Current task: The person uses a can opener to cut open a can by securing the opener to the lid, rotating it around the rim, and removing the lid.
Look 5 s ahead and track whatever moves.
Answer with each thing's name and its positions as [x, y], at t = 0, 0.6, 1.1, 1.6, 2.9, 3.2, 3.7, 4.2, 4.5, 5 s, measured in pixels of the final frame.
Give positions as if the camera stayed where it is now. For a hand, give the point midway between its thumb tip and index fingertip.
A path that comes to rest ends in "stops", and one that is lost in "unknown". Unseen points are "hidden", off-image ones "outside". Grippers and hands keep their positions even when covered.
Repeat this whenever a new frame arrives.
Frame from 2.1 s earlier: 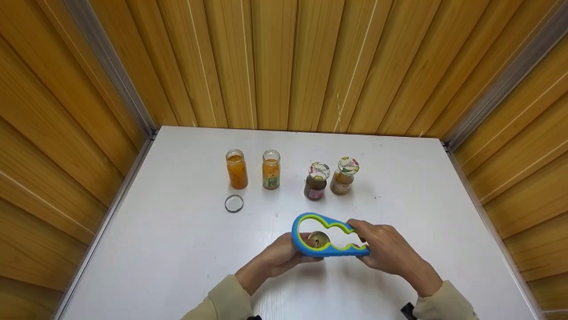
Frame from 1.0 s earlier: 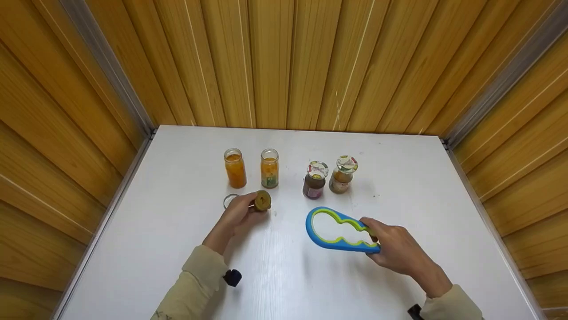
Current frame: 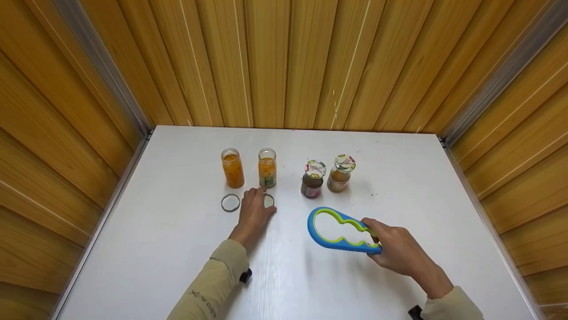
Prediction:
blue and green jar opener: [345, 232] [347, 232] [351, 230] [357, 228] [372, 227] [371, 225] [368, 223] [360, 221] [352, 213] [330, 217]
dark brown jar with purple label: [311, 184] [311, 184] [311, 184] [311, 184] [314, 179] [313, 180] [312, 191] [311, 208] [312, 220] [312, 230]
white fruit-patterned lid: [315, 168] [315, 168] [315, 168] [315, 168] [315, 169] [316, 169] [315, 180] [314, 196] [314, 209] [315, 217]
left hand: [275, 201] [274, 202] [287, 193] [305, 182] [321, 177] [322, 178] [320, 188] [323, 208] [325, 218] [324, 235]
right hand: [367, 241] [369, 241] [373, 239] [379, 239] [393, 238] [392, 237] [389, 234] [381, 231] [374, 226] [354, 226]

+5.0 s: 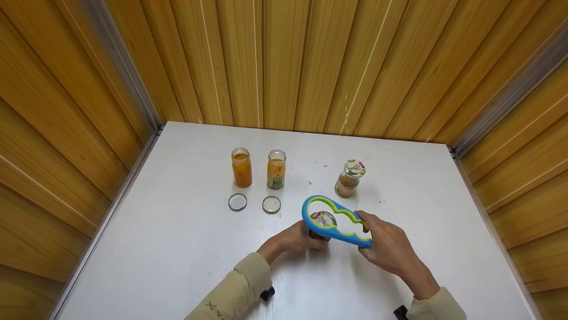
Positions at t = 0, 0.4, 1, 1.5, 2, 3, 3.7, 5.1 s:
blue and green jar opener: [338, 222] [329, 223] [324, 224] [325, 227] [326, 227] [327, 228] [328, 229] [333, 244]
white fruit-patterned lid: [323, 220] [324, 224] [325, 225] [327, 227] [327, 227] [327, 228] [328, 229] [334, 244]
left hand: [331, 239] [333, 239] [333, 240] [335, 239] [335, 239] [335, 234] [331, 234] [341, 254]
right hand: [362, 232] [352, 232] [347, 232] [350, 245] [349, 247] [352, 245] [350, 251] [357, 261]

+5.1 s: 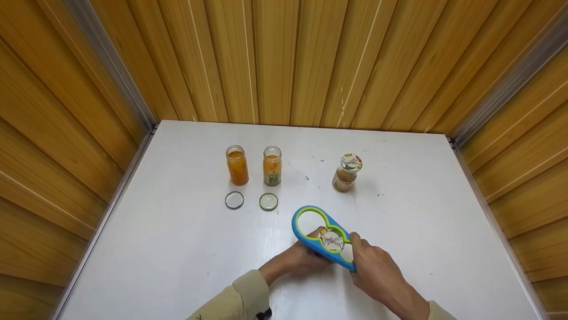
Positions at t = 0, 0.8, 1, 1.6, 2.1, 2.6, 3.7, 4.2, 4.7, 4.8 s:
blue and green jar opener: [331, 240] [330, 249] [329, 252] [326, 262] [340, 248] [358, 238] [368, 236] stops
dark brown jar with purple label: hidden [324, 256] [322, 258] [321, 260] [321, 261] [308, 220] [307, 171] stops
white fruit-patterned lid: [332, 241] [331, 249] [330, 252] [327, 261] [341, 248] [359, 238] [369, 236] stops
left hand: [339, 250] [326, 256] [308, 249] [300, 254] [333, 266] [320, 225] [313, 172] [313, 169] [311, 170] [309, 172]
right hand: [355, 257] [353, 254] [350, 254] [346, 260] [360, 251] [378, 246] [388, 249] stops

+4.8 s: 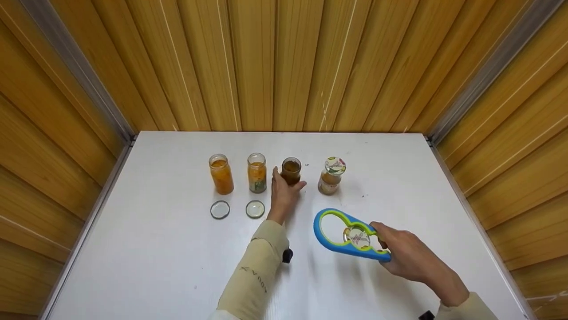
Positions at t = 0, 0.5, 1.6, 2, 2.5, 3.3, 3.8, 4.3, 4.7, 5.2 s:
blue and green jar opener: [356, 236] [353, 235] [340, 236] [332, 238] [326, 245] [322, 255] [321, 258] [325, 253] [334, 249] [350, 243]
white fruit-patterned lid: [357, 236] [354, 236] [341, 236] [333, 239] [328, 247] [325, 257] [324, 260] [315, 253] [301, 247] [285, 217]
left hand: [294, 177] [293, 190] [315, 228] [319, 236] [326, 242] [326, 251] [326, 254] [318, 251] [303, 236] [286, 211]
right hand: [376, 248] [374, 246] [360, 245] [353, 247] [346, 252] [341, 260] [340, 263] [344, 259] [354, 257] [370, 254]

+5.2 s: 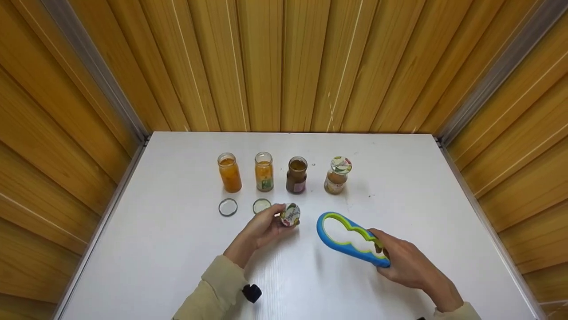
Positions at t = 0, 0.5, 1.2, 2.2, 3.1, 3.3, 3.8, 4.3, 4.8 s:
blue and green jar opener: [355, 241] [363, 239] [365, 234] [375, 230] [391, 222] [393, 220] [395, 217] [393, 216] [387, 216]
white fruit-patterned lid: [290, 214] [290, 197] [297, 206] [299, 207] [294, 208] stops
jar of tan puree: [335, 180] [335, 180] [335, 180] [335, 180] [335, 180] [335, 180] [337, 175] [337, 177] [335, 192]
white fruit-patterned lid: [341, 164] [341, 164] [341, 164] [341, 164] [341, 164] [341, 164] [341, 164] [340, 167] [339, 180]
left hand: [292, 208] [298, 196] [306, 208] [307, 204] [332, 183] [337, 177] [344, 173] [347, 175] [346, 189]
right hand: [375, 253] [382, 251] [385, 247] [395, 244] [409, 238] [413, 235] [415, 233] [414, 232] [408, 232]

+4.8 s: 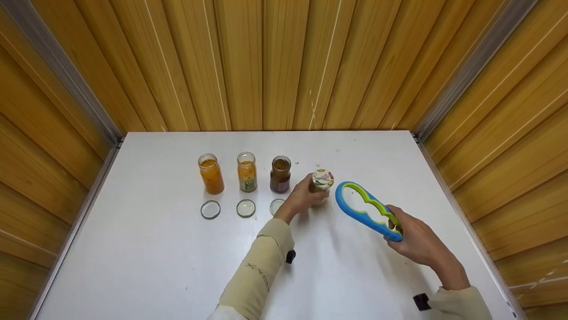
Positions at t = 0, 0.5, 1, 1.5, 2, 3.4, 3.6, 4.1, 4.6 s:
blue and green jar opener: [370, 212] [360, 213] [342, 215] [315, 228] [305, 232] [305, 231] [307, 234] [313, 251] [314, 255]
jar of tan puree: [319, 190] [314, 208] [309, 229] [303, 245] [302, 246] hidden hidden hidden [309, 264]
white fruit-patterned lid: [323, 179] [319, 196] [313, 215] [306, 231] [304, 233] [305, 231] [308, 234] [314, 251] [315, 255]
left hand: [329, 187] [327, 205] [321, 225] [314, 239] [311, 240] [313, 238] [314, 242] [321, 260] [318, 265]
right hand: [390, 227] [379, 227] [362, 228] [338, 237] [329, 241] [327, 247] [330, 251] [337, 261] [335, 257]

